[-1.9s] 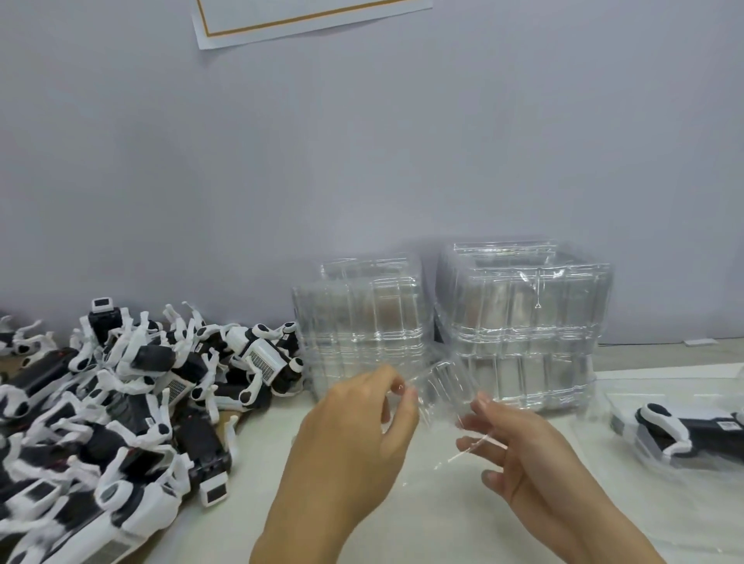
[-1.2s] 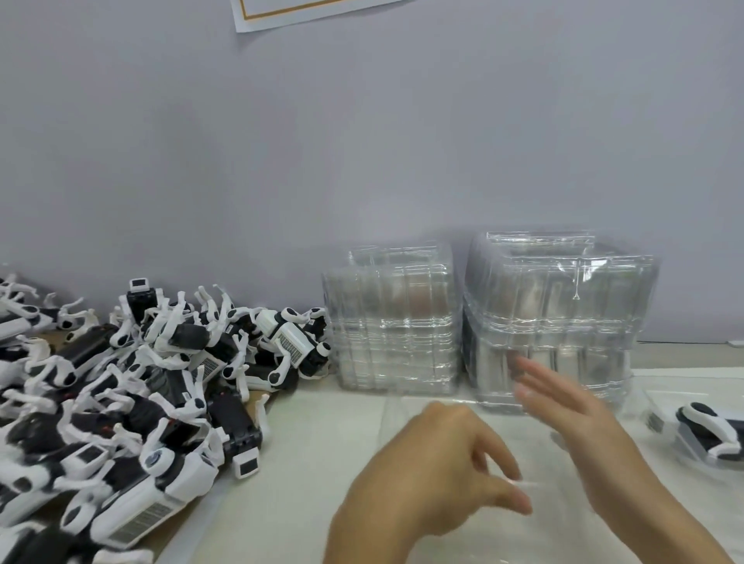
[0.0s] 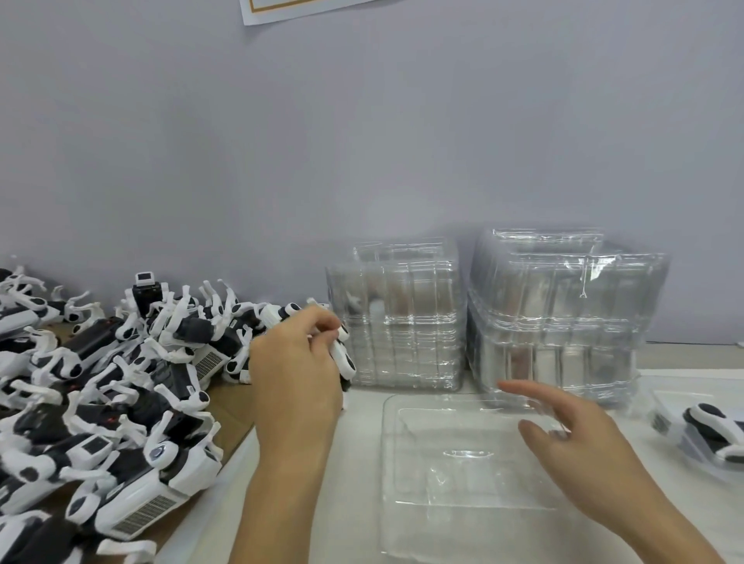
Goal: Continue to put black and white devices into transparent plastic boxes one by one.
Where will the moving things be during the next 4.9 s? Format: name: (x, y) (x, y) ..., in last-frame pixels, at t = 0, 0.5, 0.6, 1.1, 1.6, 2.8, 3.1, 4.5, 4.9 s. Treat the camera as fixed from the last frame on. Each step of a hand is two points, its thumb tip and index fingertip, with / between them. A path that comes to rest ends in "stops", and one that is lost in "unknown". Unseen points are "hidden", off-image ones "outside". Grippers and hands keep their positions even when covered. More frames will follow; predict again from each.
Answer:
clear plastic tray: (474, 474) (474, 474) (474, 474) (474, 474) (478, 476) (456, 482) stops
black and white robot dog: (337, 355) (443, 381) (468, 391) (479, 370) (508, 362) (446, 433) (447, 439) (447, 451) (447, 450)
left hand: (324, 328)/(348, 329) (387, 331)/(391, 321) (415, 338)/(418, 328) (441, 311)/(461, 312) (414, 396)/(415, 382) (397, 399)/(402, 390) (398, 414)/(400, 402) (412, 423)/(413, 403) (430, 467)/(418, 422)
right hand: (515, 426)/(490, 387) (451, 431)/(472, 322) (461, 419)/(468, 336) (468, 399)/(479, 360) (505, 387)/(505, 368) (451, 430)/(442, 407) (447, 431)/(440, 404) stops

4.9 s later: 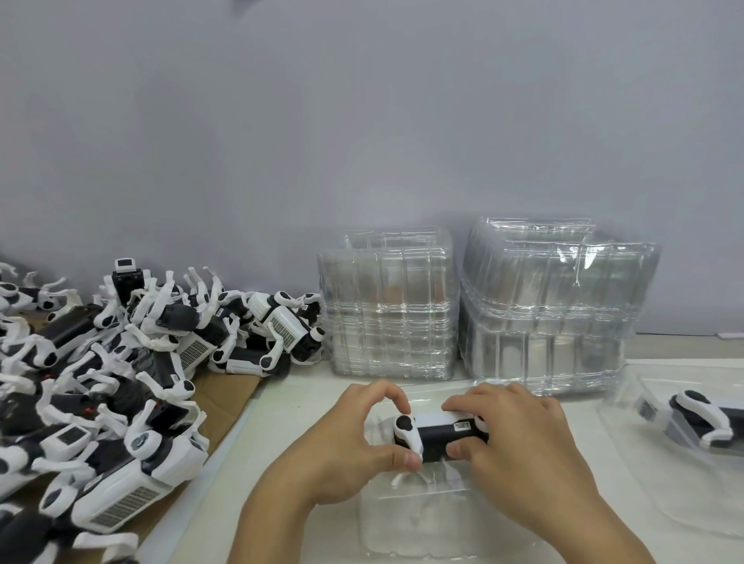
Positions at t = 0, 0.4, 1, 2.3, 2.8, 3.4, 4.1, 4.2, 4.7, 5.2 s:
clear plastic tray: (448, 474) (448, 474) (448, 474) (448, 474) (448, 474) (453, 457) stops
left hand: (423, 454)/(412, 409) (430, 426)/(411, 413) (450, 426)/(448, 399) (444, 419)/(440, 398) (442, 419)/(440, 389) (381, 364)/(397, 370) (381, 368)/(397, 371) (383, 368)/(397, 372) (383, 374)/(397, 371) (385, 375)/(399, 372)
right hand: (441, 424)/(434, 392) (442, 425)/(435, 391) (444, 423)/(433, 386) (476, 400)/(479, 383) (483, 404)/(481, 399) (404, 416)/(387, 399) (417, 413)/(418, 402) (416, 413)/(419, 402) (406, 412)/(401, 425) (407, 414)/(395, 411)

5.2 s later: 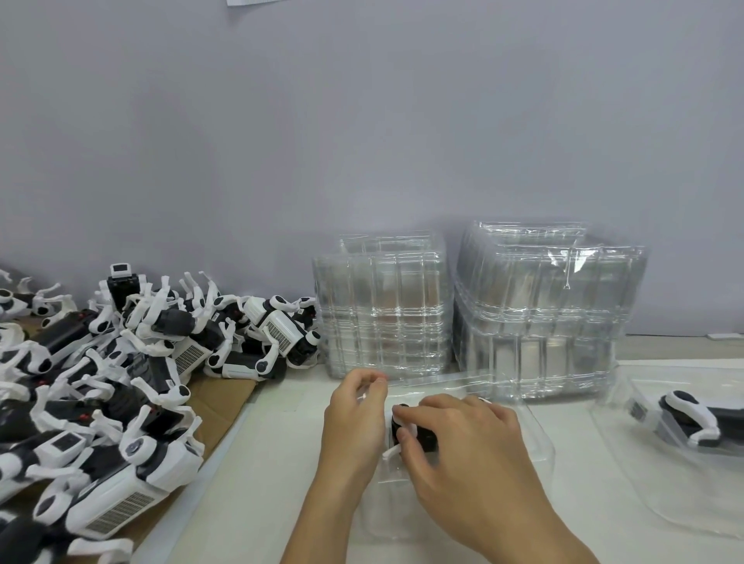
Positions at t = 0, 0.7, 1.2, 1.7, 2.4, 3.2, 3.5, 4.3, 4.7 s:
clear plastic tray: (448, 457) (443, 460) (447, 460) (446, 459) (451, 461) (460, 377) (459, 378) (454, 370) (457, 372)
black and white robot dog: (432, 433) (443, 426) (443, 424) (444, 426) (448, 429) (443, 373) (447, 370) (451, 356) (451, 356)
left hand: (380, 378)/(394, 375) (406, 390)/(392, 370) (453, 410)/(448, 391) (497, 486)/(447, 416) (502, 494)/(459, 416) (490, 440)/(454, 341) (497, 443)/(467, 356) (500, 434)/(473, 358) (497, 441)/(473, 356)
right hand: (400, 417)/(389, 414) (483, 396)/(478, 381) (483, 398)/(474, 378) (485, 393)/(474, 375) (483, 391)/(472, 376) (534, 364)/(505, 353) (484, 383)/(483, 339) (494, 402)/(493, 337) (498, 387)/(511, 335)

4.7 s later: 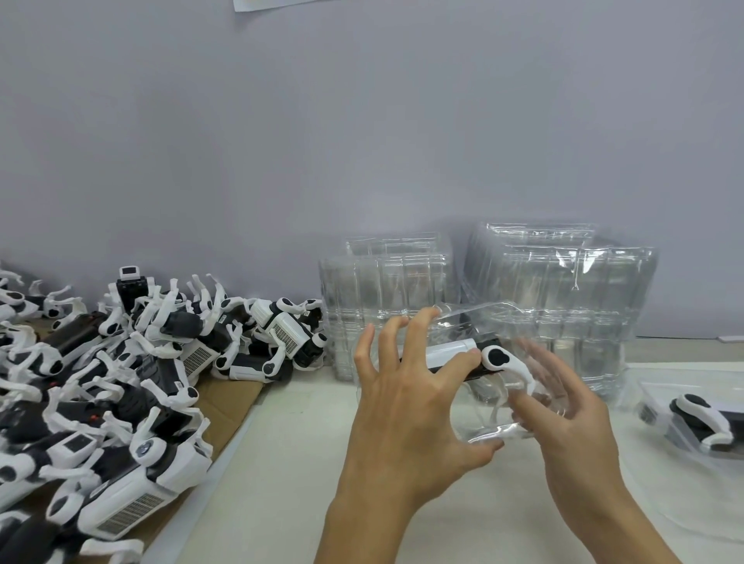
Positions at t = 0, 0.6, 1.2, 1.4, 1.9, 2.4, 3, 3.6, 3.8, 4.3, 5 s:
clear plastic tray: (465, 374) (451, 341) (354, 352) (354, 355) (357, 355) (376, 358) (418, 379) (427, 385) (426, 385) (469, 427) (509, 476)
black and white robot dog: (458, 359) (417, 338) (373, 340) (373, 343) (375, 344) (394, 347) (440, 371) (449, 377) (439, 376) (468, 423) (492, 453)
left hand: (506, 445)/(481, 359) (453, 375)/(428, 319) (318, 340)/(389, 337) (314, 342)/(386, 342) (318, 347)/(389, 346) (343, 350)/(402, 346) (389, 345)/(438, 356) (401, 354)/(439, 353) (412, 354)/(432, 351) (528, 500)/(484, 376) (410, 397)/(441, 400)
right hand: (506, 390)/(519, 338) (534, 365)/(504, 346) (415, 399)/(411, 355) (408, 402)/(403, 368) (408, 402)/(405, 379) (416, 401)/(412, 369) (458, 355)/(454, 308) (457, 357)/(455, 312) (467, 354)/(455, 313) (480, 364)/(455, 362) (431, 429)/(425, 437)

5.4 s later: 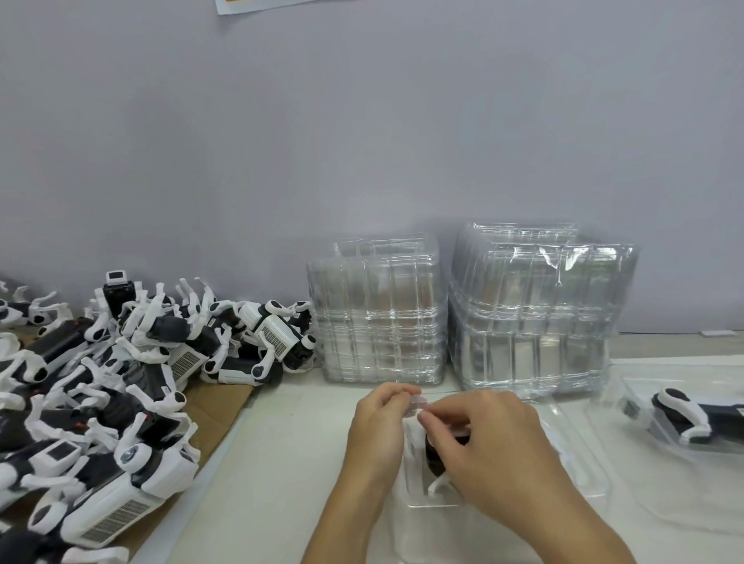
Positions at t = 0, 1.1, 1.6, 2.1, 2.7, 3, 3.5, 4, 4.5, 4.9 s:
clear plastic tray: (494, 477) (601, 472) (645, 456) (687, 441) stops
black and white robot dog: (477, 451) (595, 444) (647, 430) (700, 416) stops
clear plastic tray: hidden hidden hidden hidden (559, 214) (555, 187) (383, 241) (417, 423) (420, 451) (428, 452)
left hand: (405, 399)/(424, 396) (456, 432)/(480, 431) unknown
right hand: (417, 411)/(423, 445) (493, 351)/(470, 355) (554, 330)/(530, 337) (577, 337)/(557, 332) (544, 355)/(525, 353) (528, 361)/(511, 359) (519, 372)/(499, 364) (503, 367)/(486, 346) (475, 392)/(480, 347) (490, 423)/(464, 379)

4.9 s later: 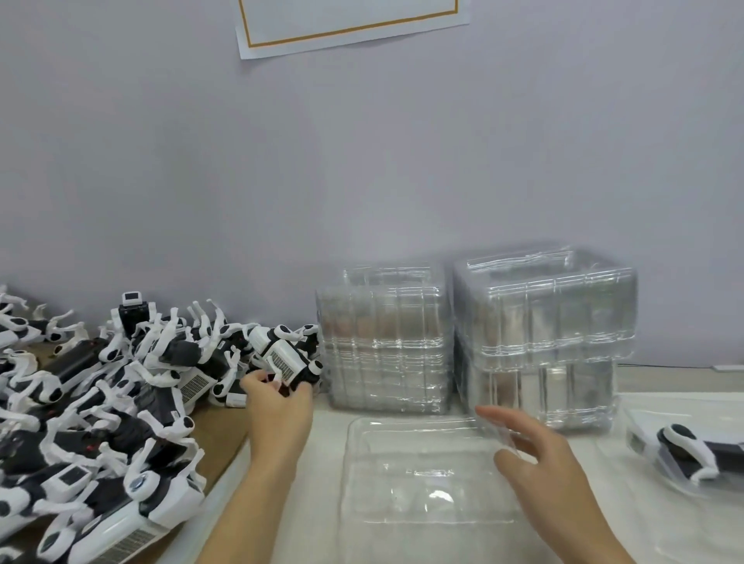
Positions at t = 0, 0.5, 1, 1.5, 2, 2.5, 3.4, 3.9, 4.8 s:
black and white robot dog: (284, 357) (289, 350) (290, 343) (299, 339) (282, 436) (170, 429) (351, 381) (450, 359) (423, 404)
left hand: (301, 382)/(274, 369) (308, 354)/(290, 370) (288, 341)/(258, 361) (282, 328)/(266, 345) (266, 396)/(270, 398) (274, 386)/(283, 376) (377, 376)/(374, 368) (429, 395)/(453, 380) (394, 392)/(394, 367)
right hand: (495, 460)/(469, 413) (491, 454)/(468, 414) (490, 450)/(471, 413) (489, 453)/(470, 413) (495, 455)/(471, 413) (525, 427)/(498, 400) (380, 440)/(375, 365) (450, 390)/(453, 343) (436, 420)/(428, 393)

